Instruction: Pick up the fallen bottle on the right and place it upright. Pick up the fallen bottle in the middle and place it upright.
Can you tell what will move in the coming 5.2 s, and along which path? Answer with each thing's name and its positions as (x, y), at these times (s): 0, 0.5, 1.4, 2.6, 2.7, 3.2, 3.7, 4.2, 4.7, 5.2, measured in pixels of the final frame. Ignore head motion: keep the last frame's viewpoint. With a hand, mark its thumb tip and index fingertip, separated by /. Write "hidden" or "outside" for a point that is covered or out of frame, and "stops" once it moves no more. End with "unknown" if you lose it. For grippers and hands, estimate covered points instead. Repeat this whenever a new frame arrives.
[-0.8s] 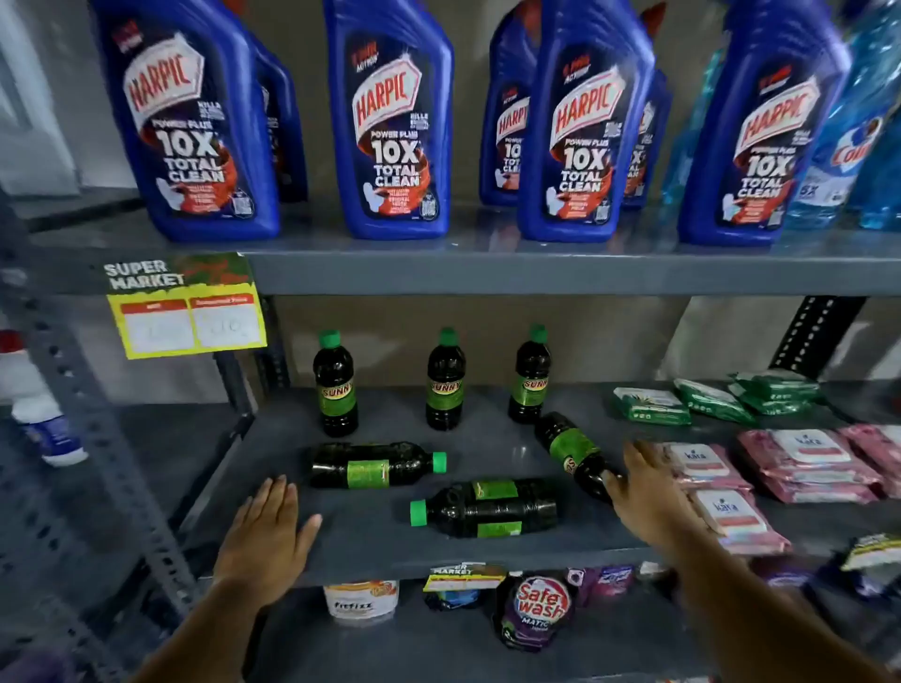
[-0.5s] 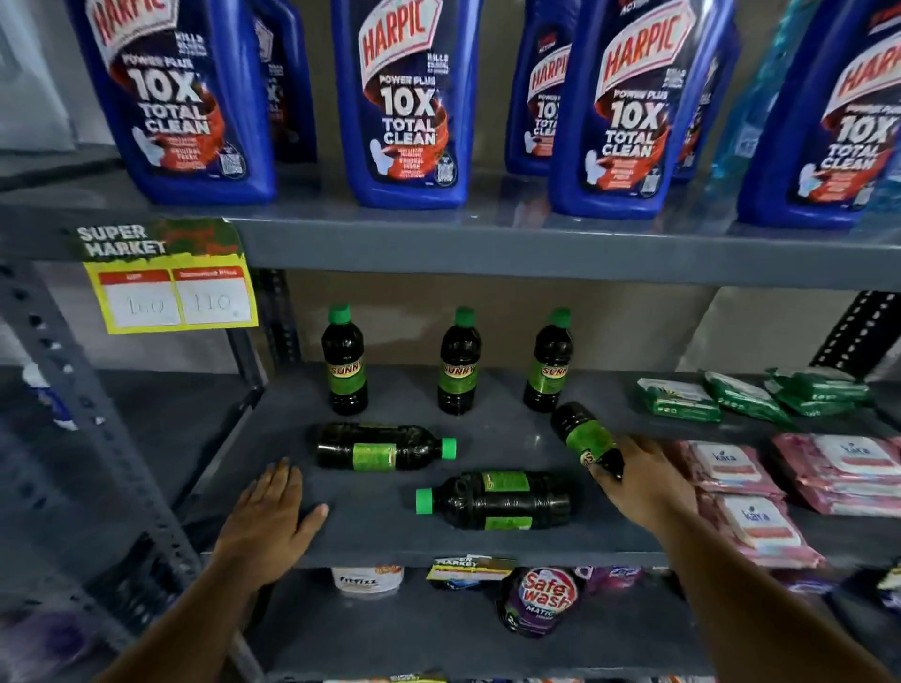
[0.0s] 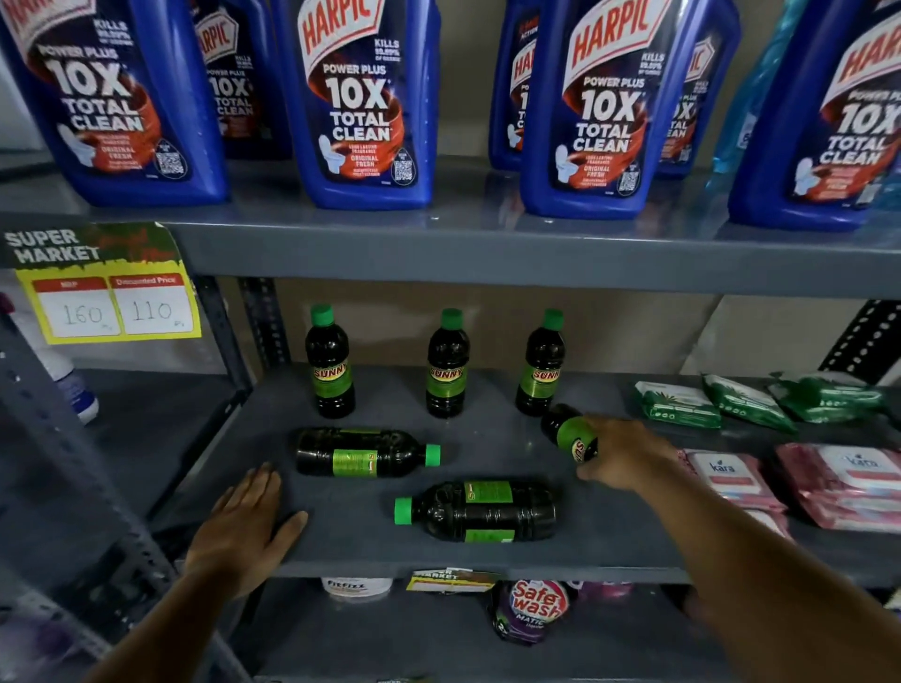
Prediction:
dark Sunny bottle with green cap: (573, 435) (567, 427) (565, 414) stops
dark Sunny bottle with green cap: (481, 511) (481, 511) (481, 511) (471, 414) (475, 412) (473, 413) stops
dark Sunny bottle with green cap: (362, 453) (362, 453) (362, 453) (362, 453) (362, 453) (362, 453) (362, 453) (351, 458) (319, 431) (319, 428)
right hand: (578, 477)/(579, 424) (573, 401)/(558, 394) (546, 423)/(574, 384) (455, 437)/(476, 388) (461, 434)/(476, 394) (451, 442)/(482, 408) (399, 489)/(402, 447) (393, 478)/(380, 419) (299, 395)/(302, 356) (285, 404)/(309, 385)

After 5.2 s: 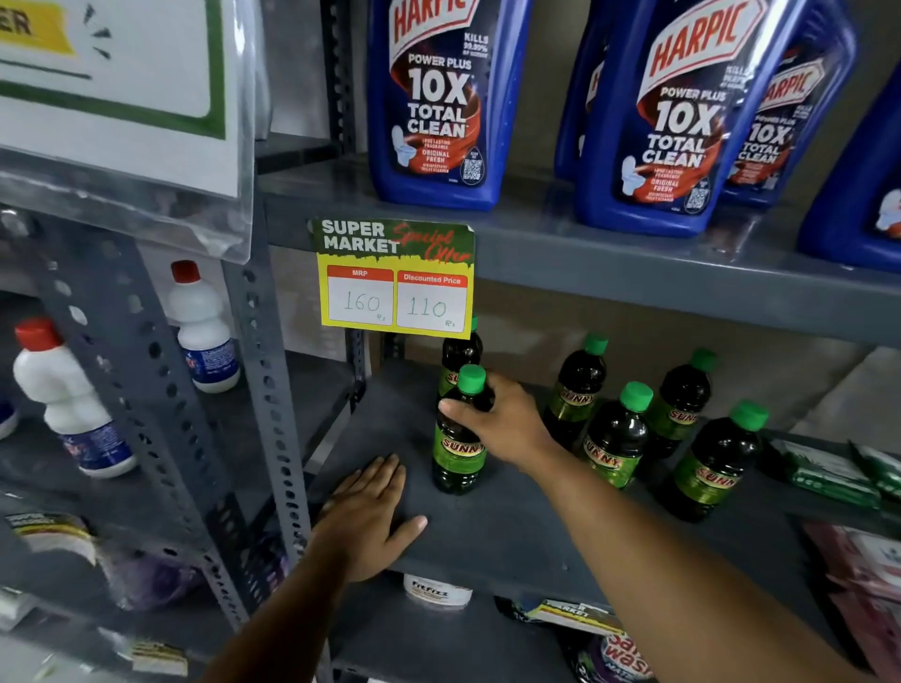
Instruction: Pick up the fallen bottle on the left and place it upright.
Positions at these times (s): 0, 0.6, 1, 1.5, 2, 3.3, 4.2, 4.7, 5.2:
dark Sunny bottle with green cap: (715, 463) (715, 463) (715, 463) (715, 463) (715, 463) (715, 463) (715, 463) (713, 460) (729, 518)
dark Sunny bottle with green cap: (615, 442) (615, 442) (610, 443) (604, 446) (601, 448) (601, 447) (604, 510) stops
dark Sunny bottle with green cap: (460, 434) (455, 435) (454, 435) (454, 435) (449, 451) (429, 491) stops
left hand: (421, 515)/(399, 457) (421, 515)/(399, 457) (422, 515)/(399, 456) (420, 511)/(399, 457) (393, 486)/(393, 453) (391, 495)/(396, 452) stops
right hand: (441, 406)/(456, 390) (442, 481)/(467, 422) (566, 462)/(633, 443) (560, 473)/(630, 451) (438, 493)/(454, 442) (567, 472)/(608, 433) (567, 567)/(601, 511) (669, 482)/(717, 458) (678, 548)/(720, 526)

